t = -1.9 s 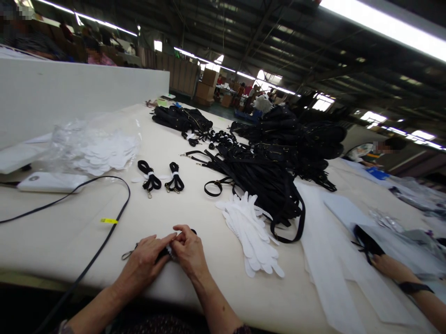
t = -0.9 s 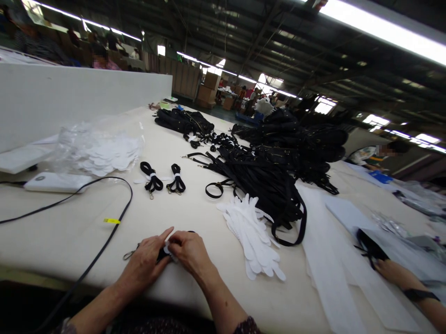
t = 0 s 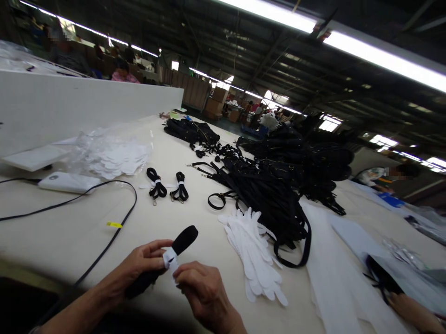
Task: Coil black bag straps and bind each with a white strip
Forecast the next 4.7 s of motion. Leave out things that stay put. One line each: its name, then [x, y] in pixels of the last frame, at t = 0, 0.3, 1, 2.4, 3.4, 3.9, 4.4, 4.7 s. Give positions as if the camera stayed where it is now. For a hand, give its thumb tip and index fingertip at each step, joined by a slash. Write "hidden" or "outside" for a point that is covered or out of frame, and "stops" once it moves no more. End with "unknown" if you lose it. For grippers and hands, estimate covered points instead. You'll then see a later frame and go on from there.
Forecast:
black bag strap with metal clips: [163, 262] [164, 271] [168, 267] hidden [160, 191] stops
white binding strip: [171, 261] [174, 266] [182, 260] hidden [157, 183] stops
black bag strap with metal clips: [306, 250] [306, 250] [306, 250] [306, 250] [310, 258] [315, 242] [174, 214] [165, 251]
left hand: [167, 258]/[175, 243] [167, 262]/[178, 246] [169, 248]/[176, 240] unknown
right hand: [183, 280]/[171, 286] [186, 285]/[175, 290] [193, 263]/[189, 264] unknown

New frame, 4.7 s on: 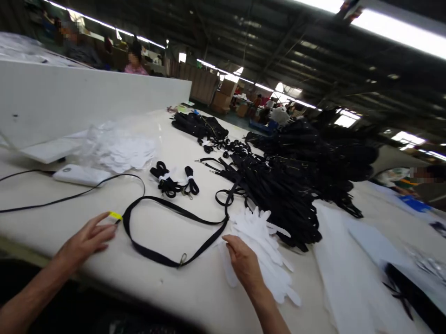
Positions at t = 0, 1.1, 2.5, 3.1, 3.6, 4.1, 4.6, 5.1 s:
black bag strap with metal clips: [174, 249] [181, 251] [158, 239] [169, 236] [182, 221] [179, 221] [175, 226] [176, 222]
left hand: [120, 227]/[114, 214] [181, 265]/[188, 262] [101, 238]/[107, 226] [114, 257]/[129, 245] [131, 230]/[143, 222] [119, 234]/[130, 235] [104, 236]/[119, 223] [101, 233]/[125, 228]
right hand: [230, 242]/[221, 235] [227, 214]/[221, 216] [211, 217]/[202, 213] [232, 221]/[224, 216] [235, 212]/[231, 209] [236, 218]/[231, 220] [233, 217]/[229, 217] [234, 216]/[230, 214]

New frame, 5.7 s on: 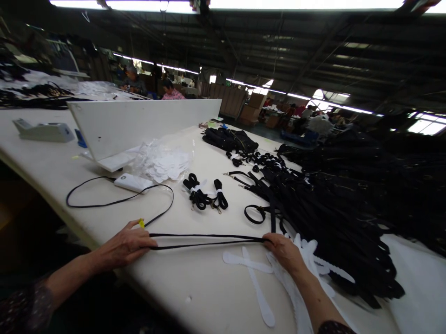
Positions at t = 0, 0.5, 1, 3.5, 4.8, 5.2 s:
black bag strap with metal clips: [206, 241] [190, 246] [206, 241] [197, 273] [210, 267] [210, 270]
left hand: [147, 246]/[157, 246] [126, 243]/[138, 246] [185, 256]/[194, 231] [180, 261]/[183, 268] [172, 248]/[185, 240] [170, 258]/[184, 236]
right hand: [267, 240]/[262, 239] [265, 245]/[259, 242] [266, 249]/[260, 248] [234, 274]/[219, 259] [246, 283]/[238, 284] [246, 286]/[237, 282]

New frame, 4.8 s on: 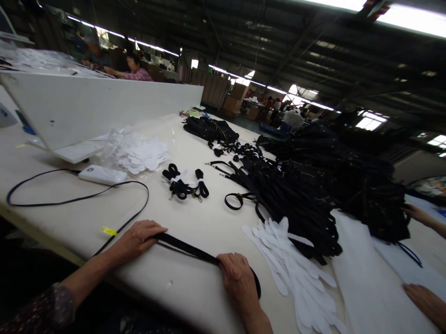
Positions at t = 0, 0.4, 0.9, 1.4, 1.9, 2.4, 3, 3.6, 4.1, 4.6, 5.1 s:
black bag strap with metal clips: [192, 250] [191, 253] [195, 255] [200, 259] [204, 263] [200, 258] [195, 253] [186, 249] [182, 253] [175, 249] [175, 251]
left hand: [152, 238]/[167, 228] [151, 247]/[164, 225] [156, 242]/[155, 243] [185, 256]/[194, 243] [189, 251]/[193, 251] [190, 248]/[193, 250] [186, 245]/[192, 249] [176, 272]/[184, 245] [168, 254]/[183, 247] [162, 257]/[173, 230] [159, 268]/[174, 236]
right hand: [224, 260]/[218, 261] [225, 262]/[217, 260] [222, 268]/[219, 264] [221, 270]/[220, 269] [249, 258]/[241, 255] [227, 276]/[214, 270] [205, 271]/[200, 267] [195, 255]/[197, 255] [193, 260]/[193, 263] [188, 258]/[186, 249] [188, 258]/[185, 252]

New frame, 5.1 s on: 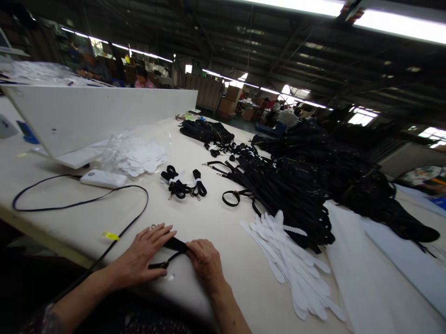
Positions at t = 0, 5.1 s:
black bag strap with metal clips: [176, 246] [203, 250]
left hand: [162, 262]/[174, 231] [196, 254]/[197, 254]
right hand: [189, 252]/[186, 246] [242, 254]/[240, 245]

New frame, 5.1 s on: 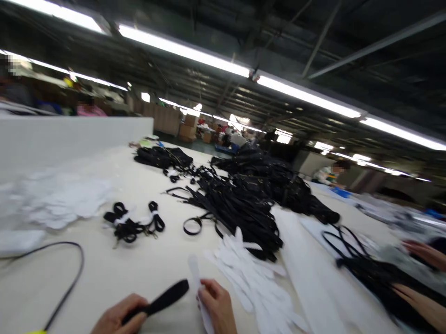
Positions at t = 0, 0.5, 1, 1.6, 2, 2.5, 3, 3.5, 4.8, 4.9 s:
black bag strap with metal clips: [157, 303] [152, 295] [147, 287] [152, 298] [152, 294] [152, 296] [147, 296] [146, 296] [148, 300] [149, 301]
white binding strip: [199, 292] [177, 299] [151, 306] [153, 329] [156, 333] [151, 329] outside [145, 333] [147, 306] [146, 307]

